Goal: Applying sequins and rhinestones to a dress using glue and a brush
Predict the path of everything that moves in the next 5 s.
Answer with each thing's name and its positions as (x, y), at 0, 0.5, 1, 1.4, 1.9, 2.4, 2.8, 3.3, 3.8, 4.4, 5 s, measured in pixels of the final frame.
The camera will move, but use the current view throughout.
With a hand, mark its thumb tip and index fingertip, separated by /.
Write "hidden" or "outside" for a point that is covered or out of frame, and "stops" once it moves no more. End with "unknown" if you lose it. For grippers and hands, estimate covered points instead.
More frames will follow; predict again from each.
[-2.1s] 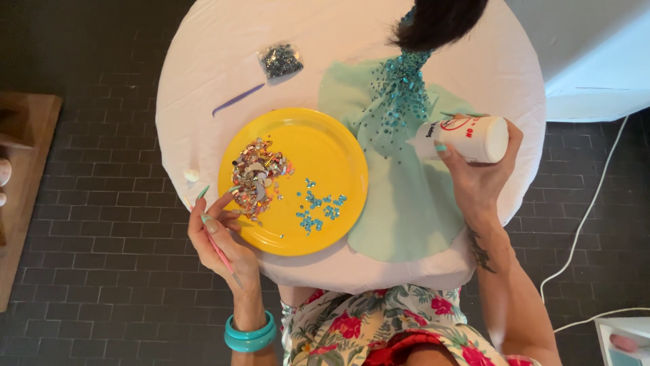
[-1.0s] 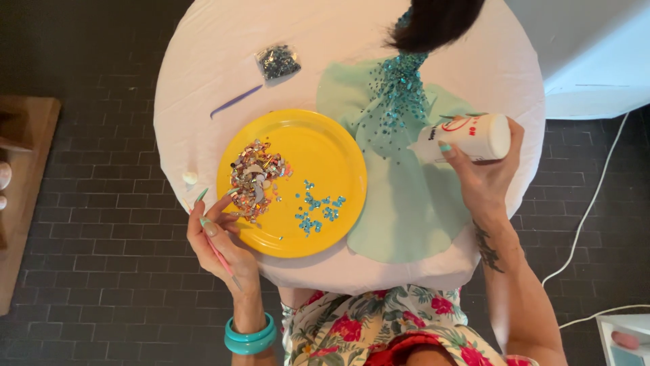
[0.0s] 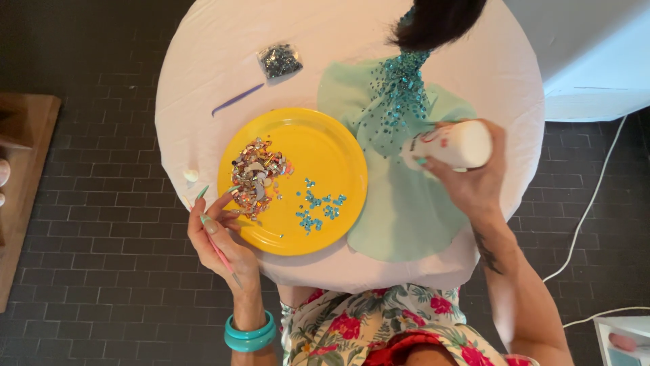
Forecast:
white glue bottle: (453, 145) (468, 144) (480, 130) (472, 132) (475, 123) (487, 116) (462, 120) (465, 120) (468, 125) (467, 139) (456, 131)
right hand: (417, 164)/(471, 123) (435, 156)/(486, 122) (471, 132)/(500, 110) (461, 136)/(490, 114) (461, 126)/(488, 108) (468, 123)/(507, 99) (437, 134)/(480, 106) (441, 133)/(489, 106) (444, 138)/(496, 112) (433, 156)/(490, 123) (426, 145)/(480, 115)

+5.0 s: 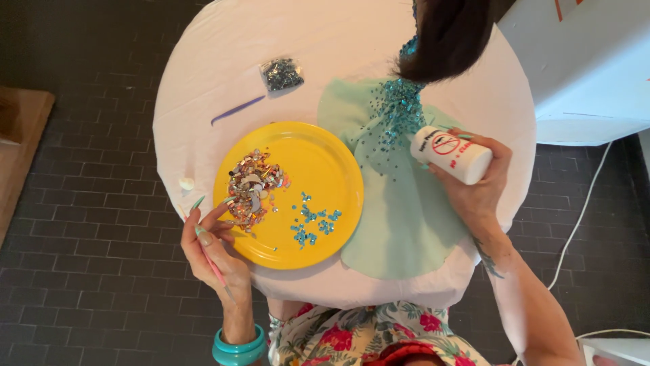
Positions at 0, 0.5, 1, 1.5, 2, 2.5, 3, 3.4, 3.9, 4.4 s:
white glue bottle: (451, 155) (498, 181) (380, 227) (407, 240) (405, 243) (398, 260) (393, 275) (504, 160) (510, 89) (506, 88)
thin pink brush: (212, 264) (203, 262) (241, 277) (187, 202) (276, 270) (311, 273) (351, 305) (269, 261) (254, 246) (439, 248)
small white glue cap: (187, 183) (187, 183) (187, 183) (242, 204) (309, 230) (340, 228) (371, 255) (553, 139) hidden hidden
left hand: (200, 234)/(196, 211) (201, 240)/(193, 222) (246, 242)/(229, 223) (189, 186)/(185, 169) (294, 225)/(288, 208) (345, 230)/(329, 213) (374, 278)/(386, 253) (304, 238)/(316, 207) (275, 242)/(310, 261) (410, 289)/(396, 278)
right hand: (421, 166)/(474, 141) (504, 182)/(510, 167) (417, 216)/(375, 208) (426, 258)/(414, 213) (427, 259)/(423, 224) (380, 286)/(432, 255) (420, 252)/(372, 297) (482, 173)/(501, 146) (483, 91)/(520, 70) (415, 252)/(403, 254)

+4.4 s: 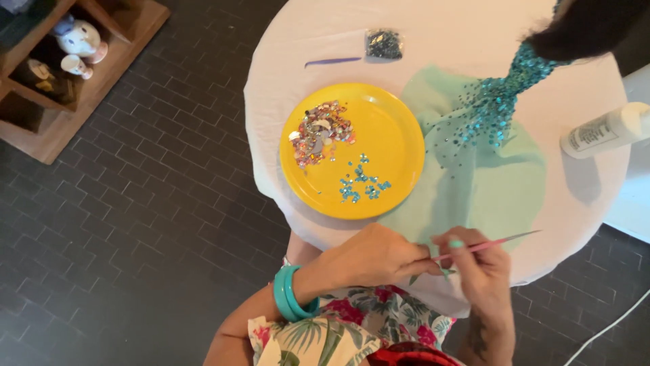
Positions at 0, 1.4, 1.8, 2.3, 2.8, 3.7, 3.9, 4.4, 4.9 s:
thin pink brush: (477, 247) (441, 214) (514, 206) (446, 206) (440, 211) (453, 209) (433, 210) (452, 211) (518, 199)
left hand: (435, 271)/(422, 260) (241, 92)/(254, 90) stops
right hand: (452, 242)/(439, 241) (434, 204)/(430, 204) (519, 198)/(507, 200) (439, 197)/(435, 197) (431, 200)/(419, 203) (445, 200)/(439, 201) (425, 201)/(420, 201) (448, 201)/(441, 202) (511, 186)/(505, 189)

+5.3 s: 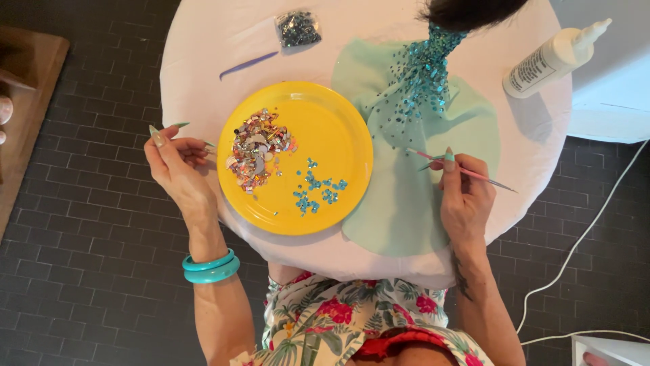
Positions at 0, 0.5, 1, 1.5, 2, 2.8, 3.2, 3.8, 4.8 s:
thin pink brush: (460, 170) (460, 180) (396, 199) (418, 195) (487, 171) (483, 173) (492, 174) (393, 193) (458, 164)
right hand: (451, 159)/(448, 163) (450, 169)/(446, 171) (382, 191)/(379, 193) (409, 186)/(404, 188) (483, 159)/(475, 163) (476, 160)/(470, 163) (486, 162)/(479, 163) (383, 187)/(380, 189) (450, 153)/(444, 158)

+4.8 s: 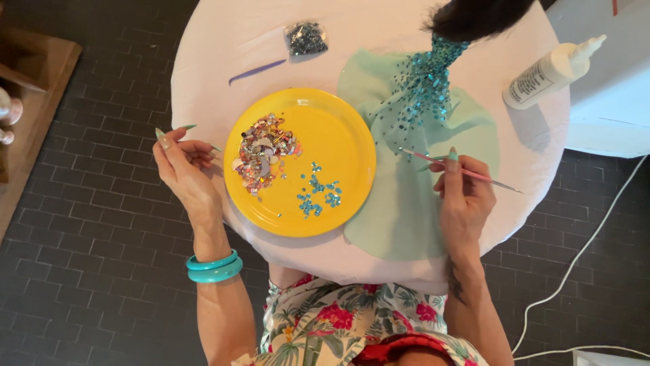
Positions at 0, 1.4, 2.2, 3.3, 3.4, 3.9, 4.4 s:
thin pink brush: (460, 170) (385, 191) (417, 185) (446, 156) (447, 159) (446, 155) (440, 154)
right hand: (453, 159)/(446, 164) (374, 186)/(372, 185) (409, 177)/(405, 179) (436, 149)/(435, 148) (439, 150)/(437, 151) (435, 147)/(433, 148) (430, 146)/(429, 146)

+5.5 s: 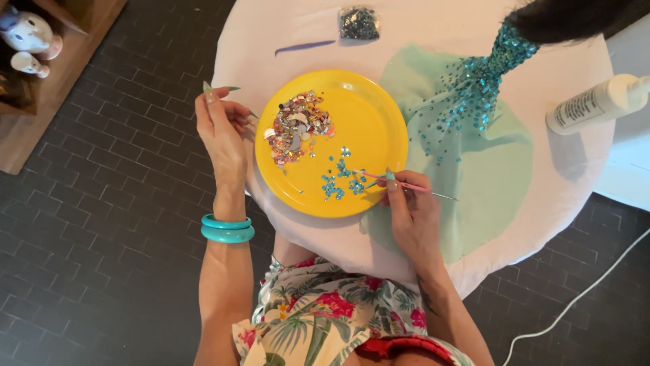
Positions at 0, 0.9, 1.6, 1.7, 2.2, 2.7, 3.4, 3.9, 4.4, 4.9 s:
thin pink brush: (403, 185) (500, 166) (494, 163) (499, 165) (420, 183) (422, 189) stops
right hand: (394, 182)/(395, 178) (491, 159)/(490, 157) (483, 157)/(484, 153) (489, 158)/(489, 155) (410, 180)/(409, 178) (407, 184)/(405, 184) (405, 183)/(403, 183) (409, 181)/(407, 181) (405, 185)/(403, 187) (413, 183)/(408, 186)

